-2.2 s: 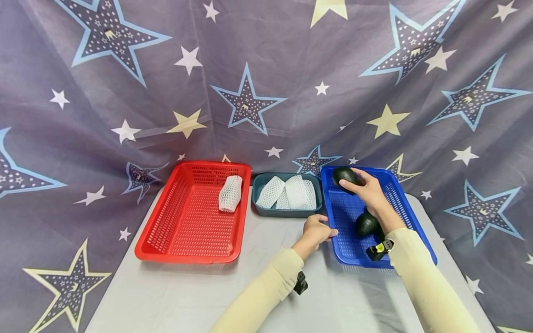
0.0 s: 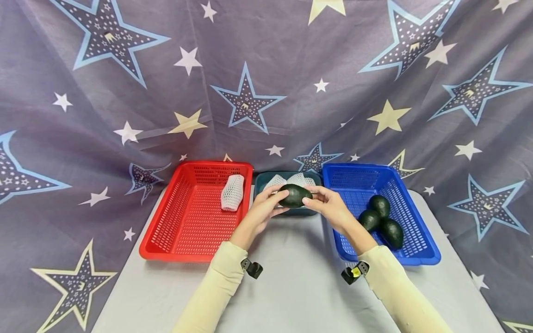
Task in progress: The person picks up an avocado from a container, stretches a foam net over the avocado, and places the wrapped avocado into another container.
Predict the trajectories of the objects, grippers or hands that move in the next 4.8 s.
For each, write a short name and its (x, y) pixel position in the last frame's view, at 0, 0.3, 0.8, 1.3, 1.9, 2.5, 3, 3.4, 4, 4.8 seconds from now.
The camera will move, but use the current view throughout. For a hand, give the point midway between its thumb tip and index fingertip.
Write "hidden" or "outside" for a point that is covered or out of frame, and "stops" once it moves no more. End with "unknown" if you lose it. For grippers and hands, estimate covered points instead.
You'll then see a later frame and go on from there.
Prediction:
dark green avocado: (294, 196) (293, 201) (291, 213) (290, 221) (289, 225) (288, 226) (288, 227) stops
left hand: (281, 189) (280, 194) (278, 207) (277, 215) (277, 219) stops
right hand: (297, 194) (297, 199) (293, 212) (292, 220) (290, 223) (290, 223) (291, 223) (295, 208) (299, 190) (302, 194)

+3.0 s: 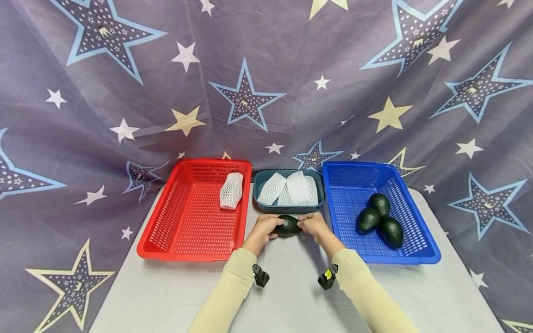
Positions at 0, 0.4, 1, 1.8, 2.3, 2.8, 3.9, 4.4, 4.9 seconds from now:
white foam net sleeve: (297, 188) (297, 188) (297, 188) (294, 188) (295, 181) (289, 189) (282, 194) (292, 207) (294, 206)
left hand: (276, 219) (276, 219) (276, 219) (275, 221) (272, 211) (278, 197) (280, 201) (283, 205) (282, 206)
right hand: (291, 222) (294, 207) (299, 188) (301, 193) (302, 187) (297, 197) (290, 197) (286, 209) (287, 209)

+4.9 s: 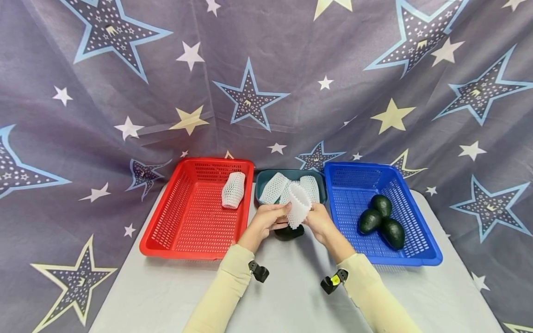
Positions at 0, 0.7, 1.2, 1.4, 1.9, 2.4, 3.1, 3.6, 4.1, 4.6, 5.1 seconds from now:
white foam net sleeve: (297, 204) (290, 211) (299, 206) (290, 210) (277, 220) (275, 223) (282, 220) (286, 217) (291, 219) (294, 219) (296, 221)
left hand: (284, 206) (287, 206) (284, 205) (277, 208) (267, 220) (265, 228) (270, 220) (270, 215) (275, 215) stops
right hand: (289, 209) (291, 205) (293, 208) (292, 208) (281, 211) (279, 212) (287, 213) (292, 215) (297, 217) (300, 221) (301, 223)

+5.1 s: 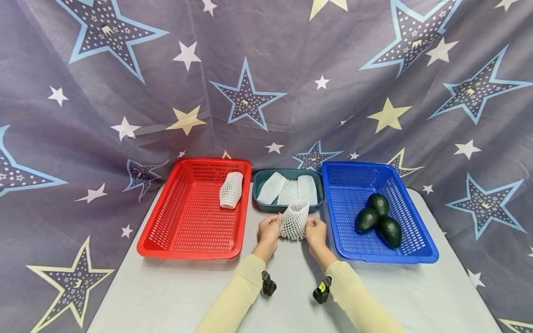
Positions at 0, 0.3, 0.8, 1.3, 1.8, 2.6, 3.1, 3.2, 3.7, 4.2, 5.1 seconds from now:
dark green avocado: (292, 228) (293, 227) (292, 225) (294, 225) (295, 223) (296, 213) (295, 201) (295, 199) (294, 196) (288, 196) (263, 187)
white foam net sleeve: (294, 220) (294, 223) (292, 223) (294, 223) (295, 223) (295, 214) (295, 202) (295, 200) (294, 197) (288, 197) (263, 189)
left hand: (275, 216) (275, 218) (274, 220) (275, 222) (276, 218) (283, 213) (280, 202) (279, 202) (278, 198) (276, 198) (259, 191)
right hand: (299, 222) (299, 223) (298, 223) (299, 225) (300, 223) (292, 216) (292, 205) (292, 205) (295, 202) (294, 202) (272, 192)

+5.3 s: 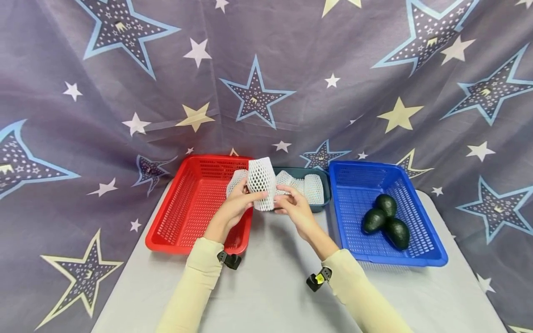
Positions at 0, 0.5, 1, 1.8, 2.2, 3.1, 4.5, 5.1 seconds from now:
dark green avocado: (261, 181) (241, 171) (224, 168) (217, 178) (219, 182) stops
white foam net sleeve: (261, 183) (241, 173) (224, 170) (217, 179) (219, 182) stops
left hand: (257, 185) (236, 175) (219, 171) (212, 182) (213, 185) (215, 186) (208, 183) (234, 168)
right hand: (270, 193) (247, 216) (241, 221) (241, 222) (241, 222) (241, 222) (241, 221) (257, 204)

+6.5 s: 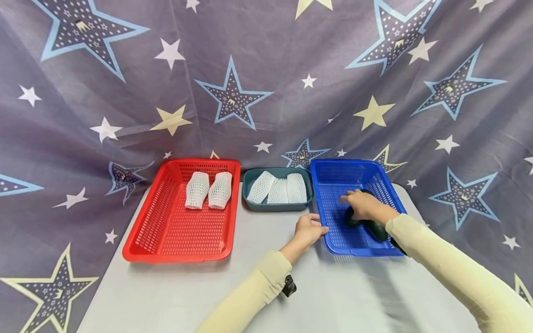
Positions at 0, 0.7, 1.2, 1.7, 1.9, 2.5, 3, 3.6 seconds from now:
dark green avocado: (353, 216) (352, 217) (351, 218) (349, 217) (348, 217) (351, 214) (350, 212) (341, 186)
right hand: (337, 210) (341, 216) (341, 215) (341, 215) (339, 216) (340, 215) (337, 215) (333, 183)

